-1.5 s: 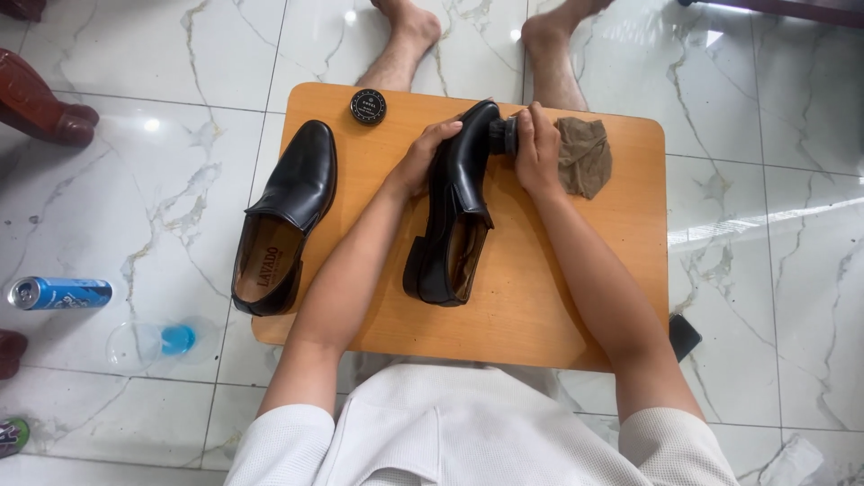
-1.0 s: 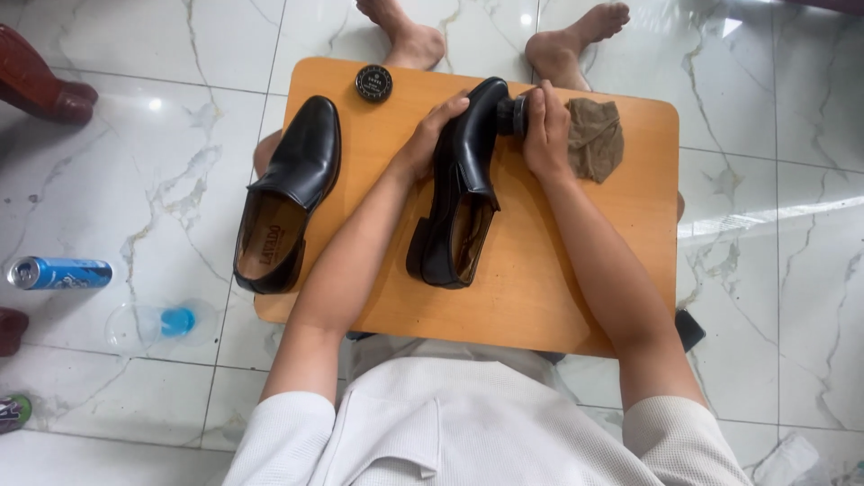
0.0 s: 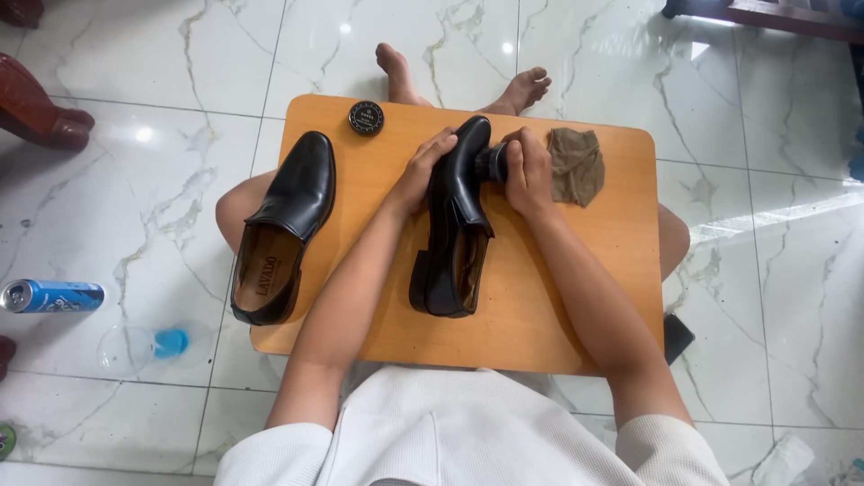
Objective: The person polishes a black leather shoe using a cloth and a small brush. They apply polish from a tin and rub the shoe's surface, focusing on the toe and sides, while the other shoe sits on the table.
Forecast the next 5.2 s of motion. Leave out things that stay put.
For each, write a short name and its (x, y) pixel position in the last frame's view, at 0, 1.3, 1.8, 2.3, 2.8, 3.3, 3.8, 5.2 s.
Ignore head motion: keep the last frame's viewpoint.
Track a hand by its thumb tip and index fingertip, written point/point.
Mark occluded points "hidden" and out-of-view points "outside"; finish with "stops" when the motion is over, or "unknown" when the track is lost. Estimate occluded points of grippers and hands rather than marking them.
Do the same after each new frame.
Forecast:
small black shoe brush: (494, 163) (496, 145) (485, 159) (494, 146) (495, 153) (499, 140) stops
left hand: (461, 132)/(469, 125) (456, 154)/(459, 120) (459, 146)/(454, 114) (466, 151)/(458, 116) (466, 153)/(461, 117) (466, 157)/(469, 120) (463, 156)/(468, 125) (468, 160)/(473, 133)
right hand: (516, 143)/(500, 147) (496, 155)/(509, 147) (478, 179)/(501, 157) (495, 148)/(500, 120) (497, 161)/(501, 128) (507, 141)/(505, 118) stops

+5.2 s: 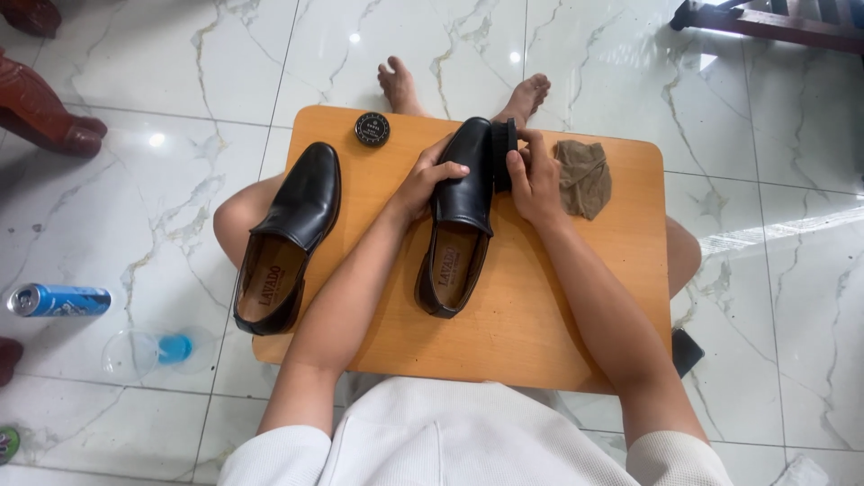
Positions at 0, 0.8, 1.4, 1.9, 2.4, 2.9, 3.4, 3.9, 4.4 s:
small black shoe brush: (504, 153) (502, 152) (503, 155) (501, 161) (501, 166) (506, 161) (500, 170) (505, 162) (508, 152)
left hand: (470, 170)/(475, 142) (475, 172)/(475, 134) (474, 172)/(477, 140) (473, 168)/(475, 137) (471, 169)/(475, 141) (467, 170)/(475, 136) (464, 143)/(479, 119) (474, 146)/(486, 126) (477, 148)/(491, 128)
right hand: (513, 152)/(508, 133) (507, 153)/(510, 135) (510, 153)/(508, 136) (500, 168)/(508, 139) (507, 170)/(506, 142) (512, 162)/(512, 142) (499, 180)/(504, 143) stops

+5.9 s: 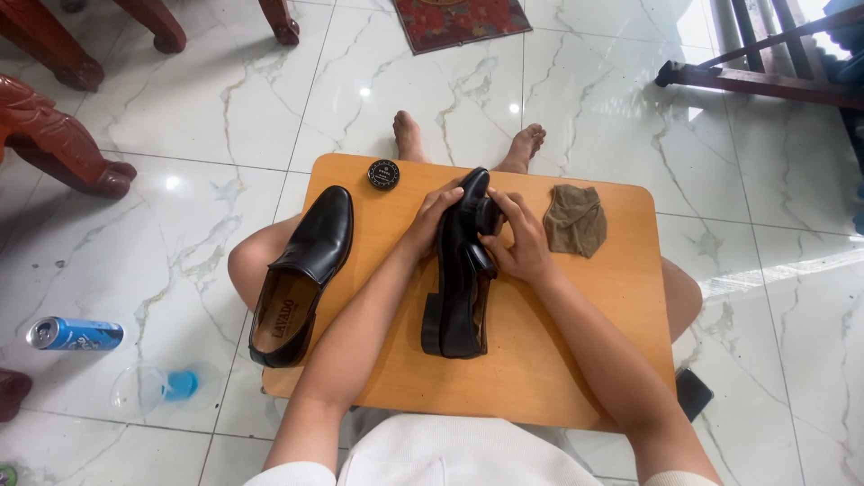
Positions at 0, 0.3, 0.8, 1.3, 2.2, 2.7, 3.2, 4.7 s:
black leather loafer: (459, 265) (453, 260) (454, 264) (455, 262) (447, 256) (446, 254) (442, 252) (453, 255)
small black shoe brush: (486, 215) (485, 206) (495, 193) (498, 187) (484, 207) (478, 209) (468, 217) (478, 220)
left hand: (467, 182)/(476, 175) (459, 185)/(469, 180) (467, 186)/(474, 182) (463, 186)/(474, 183) (448, 179)/(460, 187) (442, 179)/(455, 180) (437, 182)/(453, 163) (452, 184)/(462, 163)
right hand: (478, 237)/(491, 185) (477, 227)/(492, 177) (484, 215)/(509, 165) (493, 205)/(512, 166) (474, 227)/(490, 176) (477, 228)/(483, 178) (477, 232)/(465, 189) (483, 233)/(494, 221)

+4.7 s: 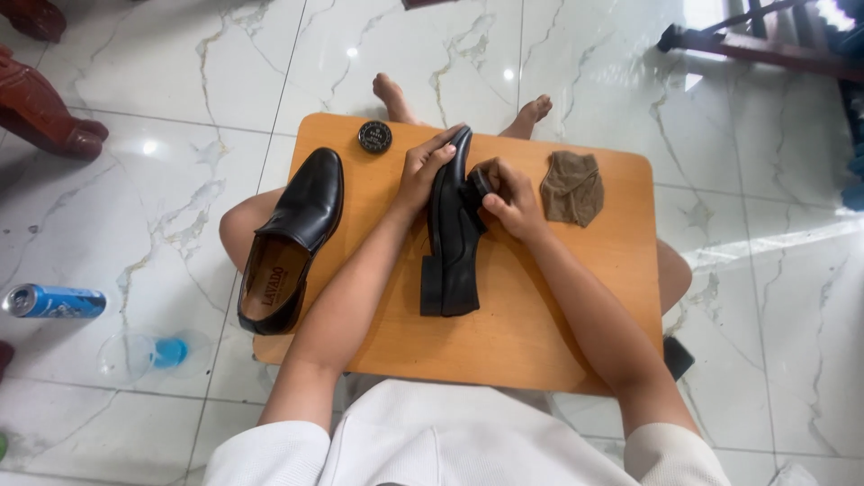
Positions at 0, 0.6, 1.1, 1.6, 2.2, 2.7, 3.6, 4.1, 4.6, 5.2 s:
black leather loafer: (451, 224) (454, 225) (455, 234) (452, 239) (455, 236) (451, 235) (448, 235) (447, 256) stops
small black shoe brush: (478, 188) (483, 188) (479, 211) (454, 254) (441, 305) (443, 279) (452, 232) (457, 244) (473, 208) (480, 199)
left hand: (452, 148)/(462, 127) (452, 147)/(461, 146) (466, 165)/(481, 148) (471, 175)/(486, 146) (467, 177)/(488, 141) (465, 175)/(488, 141) (465, 173)/(490, 135) (476, 169)/(494, 168) (474, 157)/(499, 163) (473, 160)/(489, 172)
right hand: (483, 201)/(495, 189) (496, 200)/(505, 190) (450, 254)/(466, 187) (438, 278)/(446, 226) (432, 339)/(419, 298) (440, 306)/(429, 263) (437, 260)/(430, 210) (446, 270)/(428, 232) (455, 239)/(450, 186) (464, 238)/(466, 175)

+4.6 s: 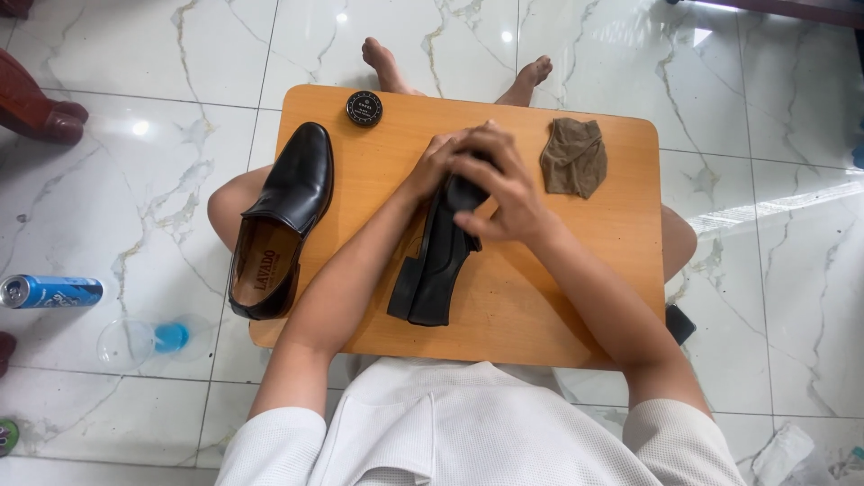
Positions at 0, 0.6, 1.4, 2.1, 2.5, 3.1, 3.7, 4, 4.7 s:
black leather loafer: (441, 235) (439, 231) (436, 214) (451, 199) (447, 203) (453, 202) (440, 180) (437, 180) (441, 187)
small black shoe brush: (467, 186) (475, 175) (491, 129) (500, 125) (476, 164) (493, 155) (482, 176) (480, 171) (490, 144)
left hand: (469, 129)/(496, 135) (468, 133)/(485, 145) (450, 127)/(474, 115) (451, 129)/(472, 125) (456, 121)/(457, 121) (461, 139)/(468, 117) (426, 128)/(434, 83) (418, 125)/(426, 89) (443, 133)/(444, 107)
right hand: (448, 219)/(442, 162) (459, 218)/(459, 150) (489, 145)/(508, 99) (493, 133)/(513, 97) (458, 180)/(476, 134) (480, 172)/(494, 136) (479, 194)/(486, 155) (481, 185)/(482, 148) (488, 152)/(497, 126)

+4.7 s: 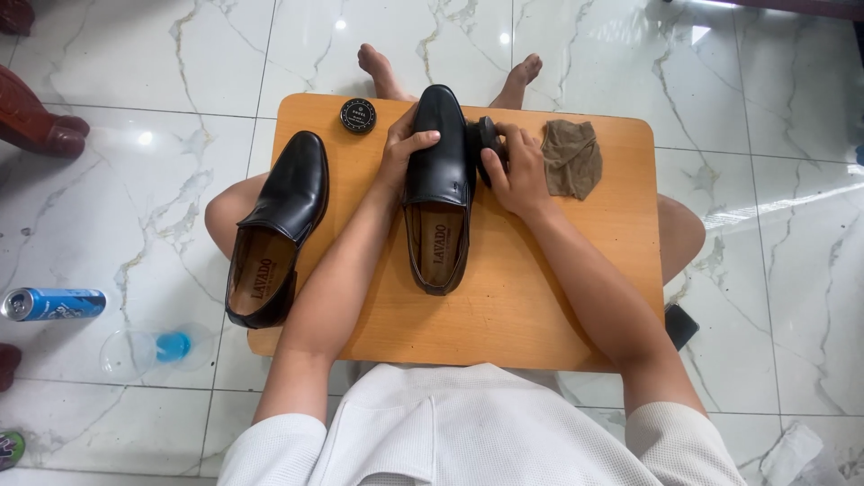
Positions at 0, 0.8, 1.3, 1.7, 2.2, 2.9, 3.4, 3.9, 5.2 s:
black leather loafer: (437, 189) (441, 196) (441, 196) (444, 194) (444, 191) (449, 211) (446, 216) (438, 205) (442, 201)
small black shoe brush: (485, 146) (484, 149) (482, 151) (482, 149) (477, 152) (489, 139) (492, 123) (472, 148) (500, 133)
left hand: (437, 136)/(438, 110) (443, 137)/(440, 119) (439, 141)/(442, 116) (433, 135)/(444, 107) (420, 113)/(438, 101) (456, 124)/(469, 116) (456, 134)/(468, 126) (450, 122)/(450, 130) (448, 125)/(464, 129)
right hand: (483, 153)/(491, 127) (485, 154)/(491, 128) (491, 148)/(484, 136) (492, 145)/(483, 134) (485, 157)/(479, 136) (482, 156)/(494, 116) (485, 141)/(509, 98) (470, 172)/(474, 123) (505, 139)/(516, 102)

